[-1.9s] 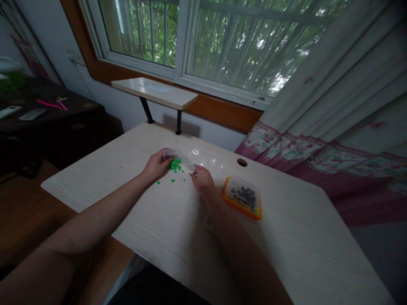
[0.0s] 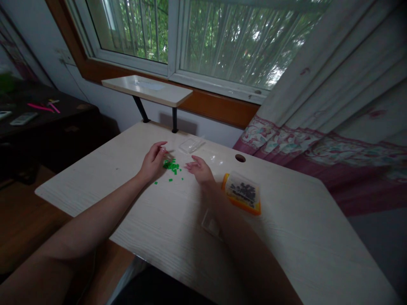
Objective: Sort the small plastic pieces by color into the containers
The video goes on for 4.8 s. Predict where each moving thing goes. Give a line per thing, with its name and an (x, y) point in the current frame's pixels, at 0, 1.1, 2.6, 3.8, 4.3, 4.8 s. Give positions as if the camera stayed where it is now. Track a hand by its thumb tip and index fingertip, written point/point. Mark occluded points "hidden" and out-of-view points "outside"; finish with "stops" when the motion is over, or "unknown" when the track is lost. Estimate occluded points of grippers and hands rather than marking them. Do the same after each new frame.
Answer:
clear hinged plastic box: (242, 188) (212, 166) (175, 166) (177, 156) (177, 155) (177, 150)
left hand: (164, 149)/(167, 143) (179, 169)/(182, 155) (186, 179)/(185, 159) (166, 161)/(171, 150) (167, 161)/(169, 154) (168, 156)/(167, 147)
right hand: (189, 164)/(189, 157) (205, 171)/(210, 150) (178, 173)/(175, 162) (190, 166)/(188, 159) (193, 167)/(189, 162) (196, 161)/(193, 153)

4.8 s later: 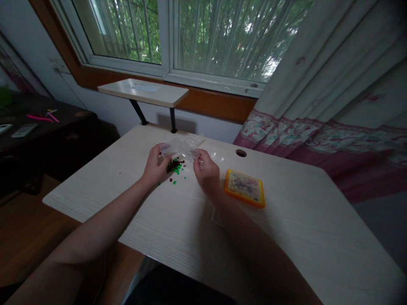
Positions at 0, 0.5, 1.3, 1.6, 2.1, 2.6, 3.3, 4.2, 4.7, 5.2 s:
clear hinged plastic box: (177, 150) (165, 148) (176, 137) (177, 136) (180, 138) stops
clear hinged plastic box: (245, 184) (245, 184) (245, 184) (245, 184) (240, 180) (209, 169) (194, 163) (210, 170) (206, 171) (173, 152)
left hand: (169, 156)/(168, 148) (158, 147)/(156, 148) (170, 135)/(167, 138) (169, 136)/(167, 136) (205, 167)/(208, 157) (204, 172)/(207, 158) (195, 164)/(194, 158) (204, 178)/(200, 163) (191, 178)/(198, 158) (166, 148)/(168, 137)
right hand: (197, 160)/(194, 152) (194, 158)/(194, 148) (260, 160)/(254, 152) (246, 184)/(238, 161) (237, 189)/(233, 170) (207, 177)/(201, 163) (203, 165)/(196, 160) (219, 153)/(212, 150) (226, 152)/(222, 152) (226, 154)/(223, 147)

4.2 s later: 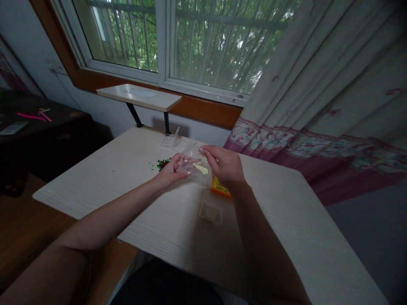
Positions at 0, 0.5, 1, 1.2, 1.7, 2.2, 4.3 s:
clear hinged plastic box: (196, 167) (193, 169) (165, 152) (165, 154) (168, 154) (173, 156) (140, 139)
left hand: (190, 174)/(188, 162) (180, 175)/(187, 157) (158, 148)/(161, 139) (160, 152)/(163, 141) (164, 157)/(168, 141) (168, 164)/(174, 147) (145, 136)/(142, 134)
right hand: (204, 152)/(198, 150) (211, 153)/(209, 153) (210, 154)/(209, 148) (212, 154)/(211, 149) (215, 154)/(212, 149) (214, 154)/(211, 149) (230, 152)/(226, 150)

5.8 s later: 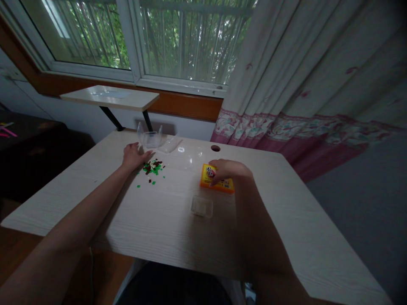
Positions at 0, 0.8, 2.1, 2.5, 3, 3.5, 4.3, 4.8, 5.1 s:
clear hinged plastic box: (202, 207) (201, 206) (173, 165) (184, 170) (185, 169) (184, 169) (152, 152) (154, 157) (156, 156)
left hand: (151, 153)/(139, 145) (197, 218)/(206, 199) (175, 171)/(175, 159) (179, 187)/(178, 155) (181, 188)/(181, 157) (180, 185)/(181, 159) (155, 159)/(154, 146) (158, 165)/(159, 151) (158, 165)/(162, 151)

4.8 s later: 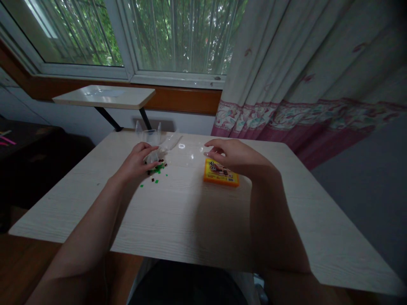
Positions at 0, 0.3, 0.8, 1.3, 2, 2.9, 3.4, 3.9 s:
clear hinged plastic box: (155, 155) (157, 154) (152, 143) (156, 144) (183, 144) stops
orange hinged plastic case: (221, 173) (221, 173) (221, 173) (221, 173) (221, 173) (215, 171) (186, 173) (188, 166)
left hand: (159, 163)/(160, 149) (160, 164)/(162, 149) (146, 143)/(139, 132) (145, 141)/(146, 138) (154, 152)/(157, 146) (170, 160)/(172, 153) (178, 169)/(182, 157) (173, 163)/(180, 157)
right hand: (209, 153)/(205, 148) (208, 154)/(205, 149) (214, 172)/(208, 155) (202, 182)/(200, 159) (187, 140)/(190, 142) (211, 181)/(205, 157) (183, 175)/(182, 159) (199, 150)/(191, 156)

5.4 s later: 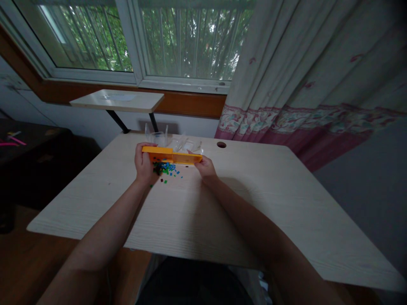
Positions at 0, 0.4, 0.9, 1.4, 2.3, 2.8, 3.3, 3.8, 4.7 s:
orange hinged plastic case: (172, 156) (177, 155) (183, 151) (173, 147) (144, 149) (131, 150) (135, 150) (140, 150) (140, 150)
left hand: (150, 152)/(151, 148) (154, 153)/(155, 152) (156, 149)/(152, 153) (148, 144)/(149, 146) unknown
right hand: (191, 160)/(188, 155) (198, 158)/(195, 157) (203, 156)/(204, 151) (200, 153)/(197, 140) (229, 171)/(222, 174) (226, 175)/(218, 178) (232, 171)/(222, 175) (235, 200)/(243, 175) (237, 205)/(239, 186)

